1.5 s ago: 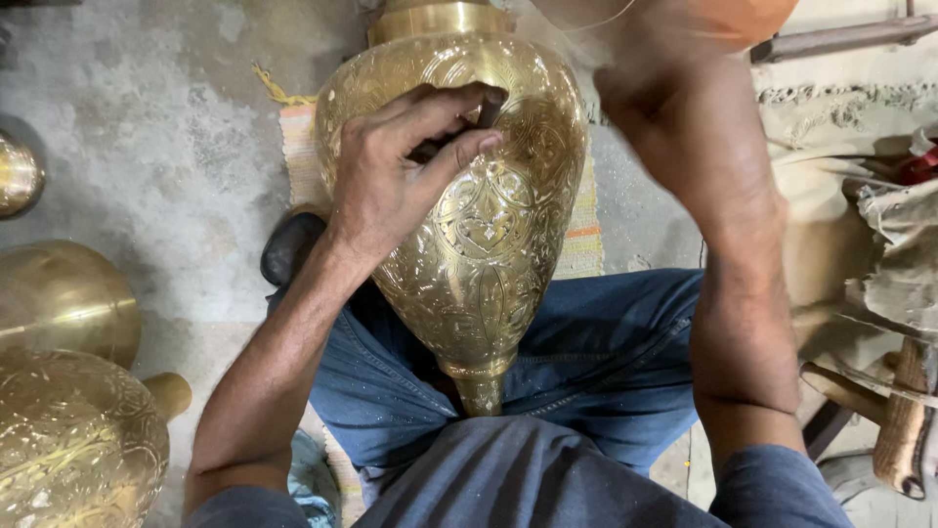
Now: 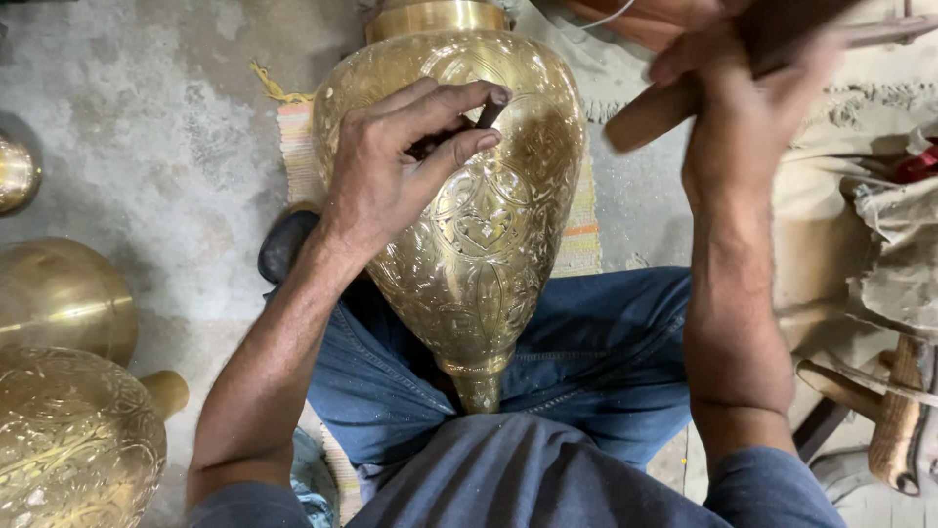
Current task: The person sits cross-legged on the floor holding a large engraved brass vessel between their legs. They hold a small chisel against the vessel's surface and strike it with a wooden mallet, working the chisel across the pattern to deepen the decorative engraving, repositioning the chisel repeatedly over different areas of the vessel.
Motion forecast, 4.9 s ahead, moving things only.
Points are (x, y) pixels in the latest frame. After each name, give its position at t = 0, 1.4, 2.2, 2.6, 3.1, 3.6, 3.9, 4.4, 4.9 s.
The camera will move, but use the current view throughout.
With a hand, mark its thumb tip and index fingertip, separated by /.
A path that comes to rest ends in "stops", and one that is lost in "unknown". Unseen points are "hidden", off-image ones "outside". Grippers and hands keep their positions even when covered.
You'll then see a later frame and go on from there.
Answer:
small metal chisel: (491, 111) (495, 114) (491, 124) (496, 118) (498, 119) (499, 120) (468, 119) (448, 119) (447, 114)
wooden mallet stick: (733, 62) (617, 100) (597, 110) (749, 68) (644, 78) (608, 100) (572, 96) (637, 2) (616, 16)
left hand: (488, 147)/(488, 98) (491, 150)/(494, 101) (491, 150)/(498, 104) (487, 151)/(493, 110) (489, 154)/(495, 107) (494, 157)/(498, 112) (474, 144)/(459, 98) (459, 147)/(442, 104) (455, 150)/(436, 108)
right hand: (711, 34)/(738, 19) (639, 110)/(650, 74) (633, 122)/(637, 102) (641, 92)/(665, 89) (647, 90)/(677, 43) (616, 130)/(626, 105) (607, 119)/(625, 99) (617, 35)/(609, 27) (572, 50)/(596, 18)

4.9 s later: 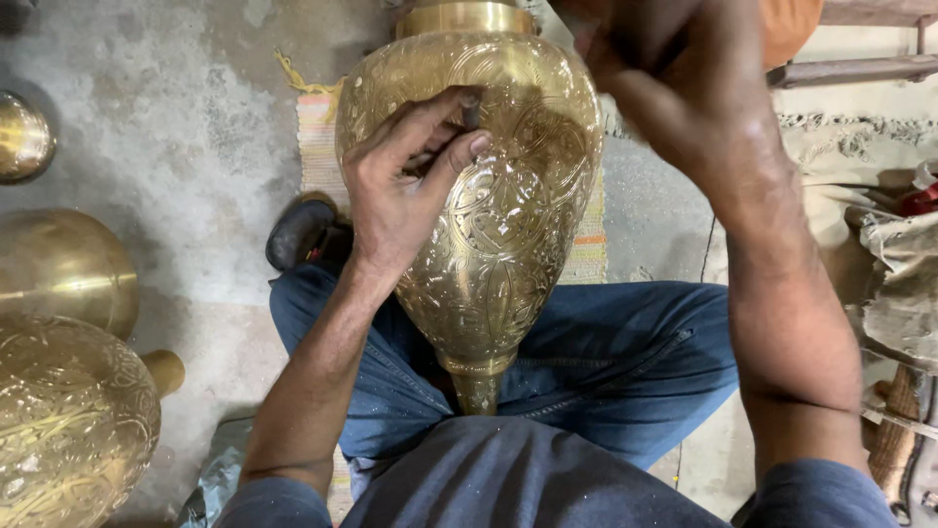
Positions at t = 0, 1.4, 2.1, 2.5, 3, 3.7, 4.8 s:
small metal chisel: (471, 113) (472, 128) (481, 121) (482, 125) (473, 134) (480, 126) (479, 127)
wooden mallet stick: (645, 29) (587, 88) (648, 66) (596, 76) (588, 99) (763, 75) (690, 58)
left hand: (475, 149)/(460, 107) (485, 150)/(470, 121) (478, 153)/(472, 114) stops
right hand: (599, 59)/(626, 30) (621, 86)/(627, 78) (610, 96)/(614, 86) (631, 82)/(651, 47) (649, 85)/(636, 55) (666, 72)/(677, 63) (626, 82)/(646, 63)

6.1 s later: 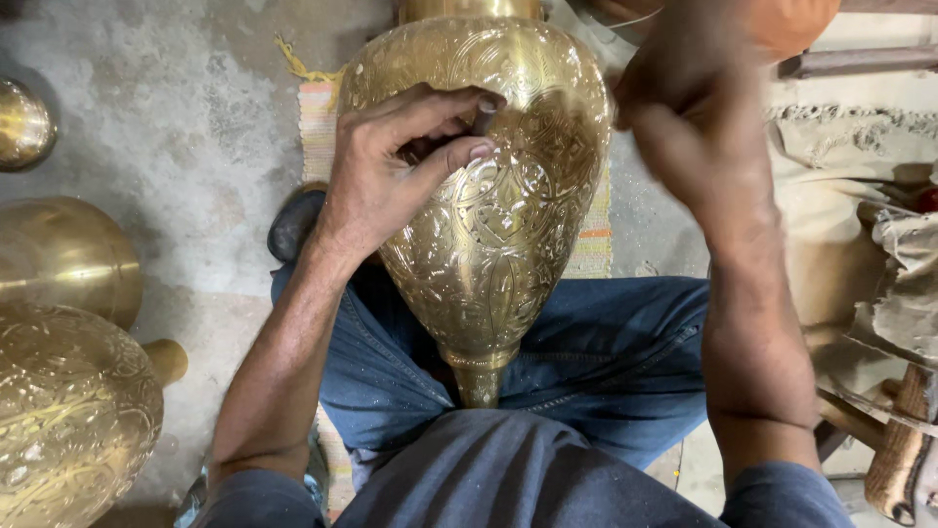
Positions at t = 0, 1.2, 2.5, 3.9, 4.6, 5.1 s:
small metal chisel: (482, 117) (477, 120) (472, 128) (511, 97) (513, 96) (519, 97)
wooden mallet stick: (682, 51) (709, 36) (582, 96) (641, 56) (705, 52) (702, 61)
left hand: (481, 150)/(477, 104) (481, 152)/(480, 105) (478, 148)/(470, 121) (502, 132)/(501, 108) (504, 130)/(510, 84) (508, 137)/(522, 84)
right hand: (631, 100)/(633, 82) (647, 61)/(679, 55) (630, 90)/(643, 71) (615, 90)/(646, 89) (641, 68)/(679, 60) (636, 80)/(680, 47)

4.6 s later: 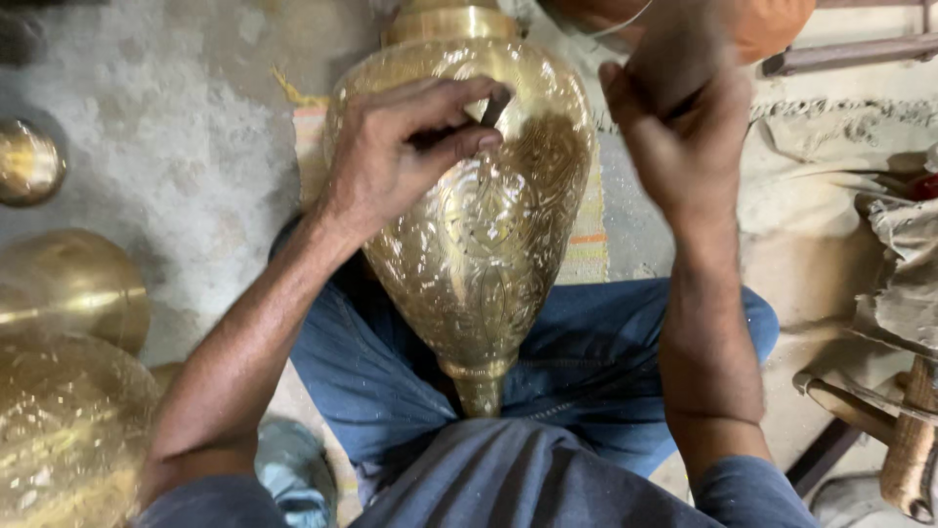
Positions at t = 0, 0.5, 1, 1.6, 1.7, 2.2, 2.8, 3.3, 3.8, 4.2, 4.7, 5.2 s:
small metal chisel: (494, 109) (499, 109) (499, 108) (504, 109) (501, 114) (501, 116) (505, 116) (509, 116) stops
wooden mallet stick: (677, 56) (675, 65) (668, 68) (639, 84) (598, 93) (598, 94) (722, 86) (665, 87) (651, 94) (592, 115) (591, 127) (593, 131)
left hand: (488, 142)/(491, 97) (491, 148)/(501, 97) (493, 149)/(505, 97) (496, 147)/(500, 99) (495, 151)/(501, 102) (495, 149)/(495, 102) (496, 151)/(512, 96) (492, 155)/(510, 104) (492, 153)/(513, 103) stops
right hand: (616, 75)/(653, 65) (612, 87)/(653, 53) (615, 89)/(669, 29) (601, 108)/(627, 112) (626, 107)/(643, 90) (636, 107)/(650, 97) (652, 83)/(684, 78) (641, 103)/(677, 72) (650, 124)/(677, 101) (616, 144)/(636, 136) stops

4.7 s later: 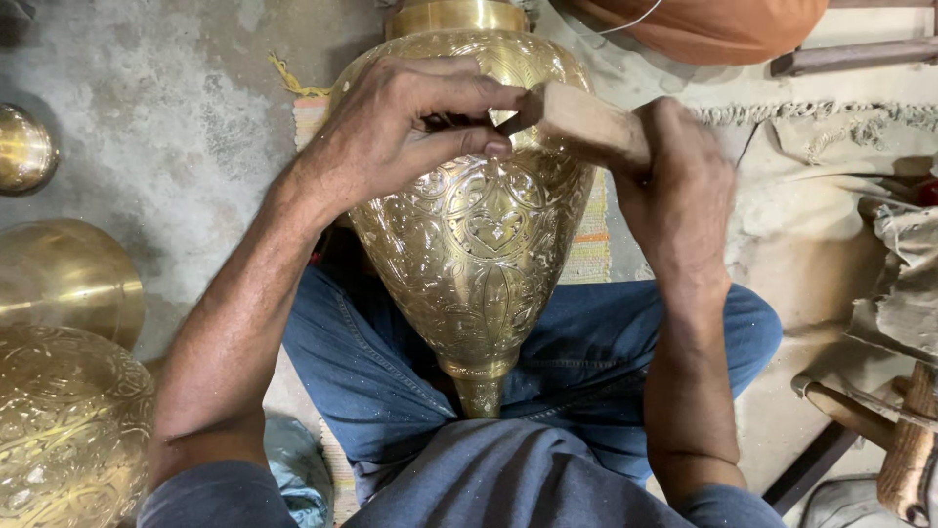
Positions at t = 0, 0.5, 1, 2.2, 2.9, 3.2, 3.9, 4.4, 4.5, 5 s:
small metal chisel: (514, 123) (521, 119) (519, 125) (521, 128) (311, 113) (299, 88) (528, 89) (528, 95) stops
wooden mallet stick: (598, 126) (601, 131) (600, 138) (693, 140) (628, 150) (613, 155) (619, 72) (683, 15) (720, 36) (704, 42)
left hand: (501, 156)/(520, 107) (504, 153)/(526, 105) (503, 156)/(519, 111) (504, 161)/(534, 116) (321, 75)/(328, 77) (312, 55)/(312, 53) (519, 124)/(520, 77) (517, 128)/(521, 87) (520, 133)/(522, 88) (518, 137)/(520, 91)
right hand: (618, 152)/(643, 143) (625, 151)/(641, 136) (611, 158)/(626, 147) (642, 146)/(660, 152) (588, 120)/(588, 93) (593, 114)/(570, 116) (632, 121)/(662, 56) (657, 57)/(699, 10) (648, 56)/(675, 50) (631, 83)/(660, 75)

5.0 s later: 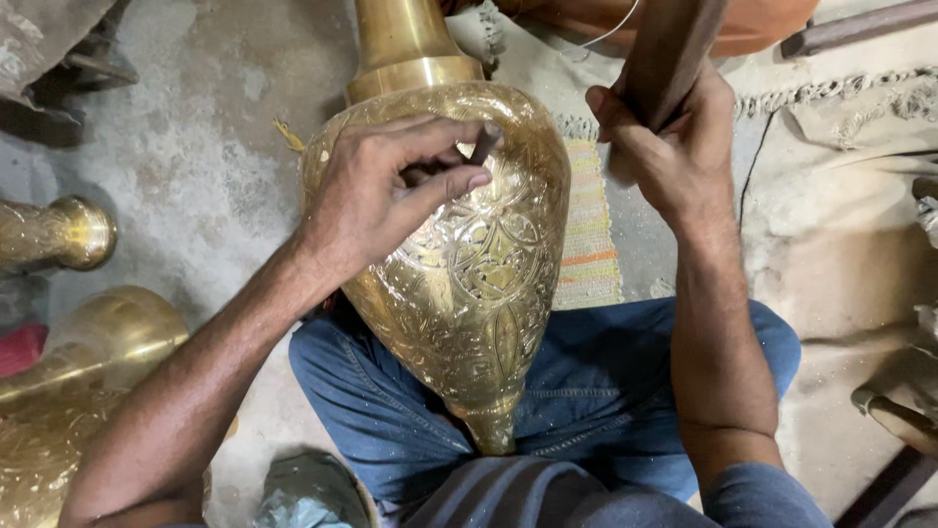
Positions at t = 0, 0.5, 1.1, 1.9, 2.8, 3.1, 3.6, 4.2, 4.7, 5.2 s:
wooden mallet stick: (667, 59) (631, 61) (588, 85) (564, 119) (557, 121) (565, 118) (565, 112) (656, 50) (647, 54) (674, 53)
left hand: (479, 185)/(478, 139) (475, 189)/(467, 159) (475, 189)/(475, 153) (476, 186)/(474, 148) (480, 186)/(480, 146) (479, 189)/(477, 152) (480, 186)/(476, 148) (477, 180)/(478, 142) (483, 183)/(482, 142) (479, 176)/(484, 130)
right hand: (597, 110)/(626, 98) (580, 120)/(608, 94) (596, 120)/(625, 90) (594, 134)/(610, 117) (572, 143)/(595, 127) (575, 127)/(598, 96) (581, 123)/(599, 91) (583, 113)/(605, 115) (580, 115)/(608, 107) (602, 109)/(624, 119)

